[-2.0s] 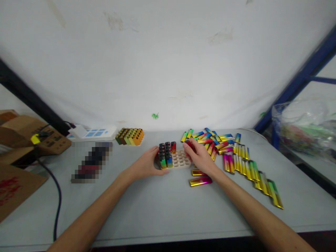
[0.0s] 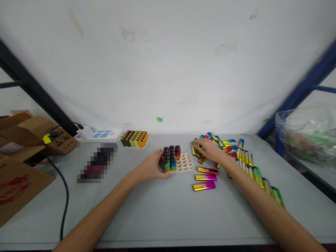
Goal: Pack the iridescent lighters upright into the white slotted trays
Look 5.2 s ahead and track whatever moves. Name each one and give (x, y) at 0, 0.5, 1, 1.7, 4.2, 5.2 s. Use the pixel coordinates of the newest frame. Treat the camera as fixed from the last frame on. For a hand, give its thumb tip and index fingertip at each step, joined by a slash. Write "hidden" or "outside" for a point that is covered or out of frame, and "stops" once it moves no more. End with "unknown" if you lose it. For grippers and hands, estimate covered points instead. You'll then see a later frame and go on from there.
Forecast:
green-gold iridescent lighter: (194, 142) (193, 140) (200, 142) (198, 144) (178, 156) (178, 156)
right hand: (194, 146)/(191, 146) (191, 141)/(192, 142) (194, 138)/(197, 150) (191, 143)/(190, 149) (192, 144)/(195, 151) (189, 149)/(189, 153)

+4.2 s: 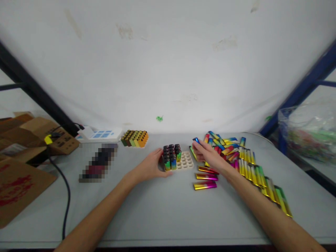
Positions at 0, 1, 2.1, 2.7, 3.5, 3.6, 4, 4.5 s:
blue-gold iridescent lighter: (197, 143) (194, 148) (180, 158) stops
green-gold iridescent lighter: hidden hidden hidden (199, 149) (201, 151) (200, 152) (198, 149) (186, 160)
right hand: (193, 143)/(195, 150) (190, 147)/(190, 151) (180, 160)/(183, 158) (198, 151)/(198, 145) (197, 142)/(200, 156) (196, 144)/(199, 158) (196, 139)/(188, 149) (182, 157)/(185, 155)

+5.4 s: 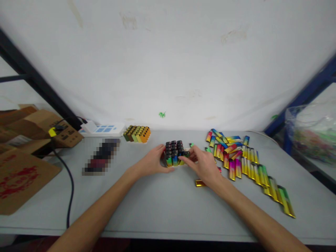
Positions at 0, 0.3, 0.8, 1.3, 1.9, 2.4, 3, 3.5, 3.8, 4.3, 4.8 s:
green-gold iridescent lighter: (183, 157) (181, 158) (181, 165) stops
green-gold iridescent lighter: (208, 151) (208, 151) (209, 152) (203, 140) (208, 145) (192, 151) (189, 151) stops
green-gold iridescent lighter: (192, 148) (192, 148) (192, 148) (192, 148) (192, 148) hidden hidden (196, 150) (194, 146) (208, 138) (209, 143)
right hand: (180, 158)/(189, 159) (177, 163)/(183, 160) (206, 150)/(207, 147) (198, 141)/(198, 146) (199, 141)/(203, 151) (190, 147)/(188, 150) (188, 152)/(184, 149) (197, 146)/(193, 145) (193, 147)/(192, 144) (202, 136)/(203, 143) (201, 139)/(207, 150)

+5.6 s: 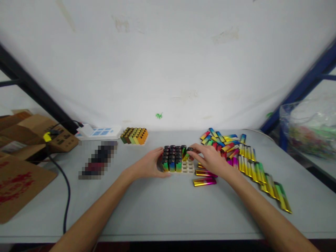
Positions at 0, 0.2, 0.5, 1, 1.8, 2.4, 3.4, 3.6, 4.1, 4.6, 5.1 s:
blue-gold iridescent lighter: hidden hidden hidden hidden (212, 133) (207, 139) (200, 148) (197, 145) (191, 153) (186, 153) (184, 155)
red-gold iridescent lighter: (205, 136) (205, 136) (205, 136) (204, 137) (200, 144) stops
right hand: (188, 152)/(189, 153) (186, 155)/(187, 155) (184, 155)/(189, 155) (200, 141)/(200, 134) (209, 140)/(208, 137) (208, 141)/(206, 135) (197, 142)/(200, 154) (197, 136)/(191, 148) (190, 143)/(190, 149) (184, 155)/(187, 157) (201, 145)/(202, 146)

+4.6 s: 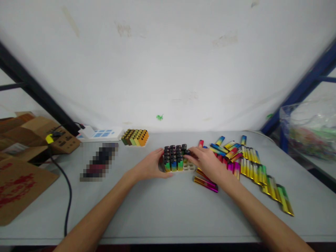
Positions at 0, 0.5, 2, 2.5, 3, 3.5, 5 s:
red-gold iridescent lighter: (201, 145) (201, 145) (203, 142) (202, 145) (193, 153) (188, 160) (186, 160)
right hand: (185, 157)/(188, 159) (201, 147)/(202, 147) (195, 138)/(201, 150) (193, 142)/(198, 151) (192, 147)/(197, 156) (186, 160)/(190, 161) (211, 142)/(209, 142)

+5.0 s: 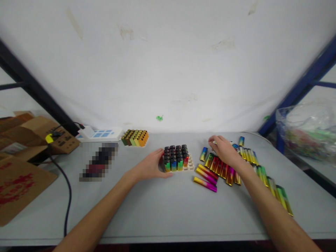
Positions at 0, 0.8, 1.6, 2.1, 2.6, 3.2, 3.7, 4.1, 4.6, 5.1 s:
blue-gold iridescent lighter: (214, 143) (198, 149) (200, 145) (204, 148) (204, 146) (190, 158) (187, 163) stops
right hand: (210, 143)/(208, 143) (195, 143)/(186, 141) (197, 141)/(192, 149) (194, 144)/(205, 158) (196, 142)/(198, 152) (192, 153)/(194, 160) (185, 163)/(189, 166) (210, 143)/(211, 143) (228, 145)/(231, 144) unknown

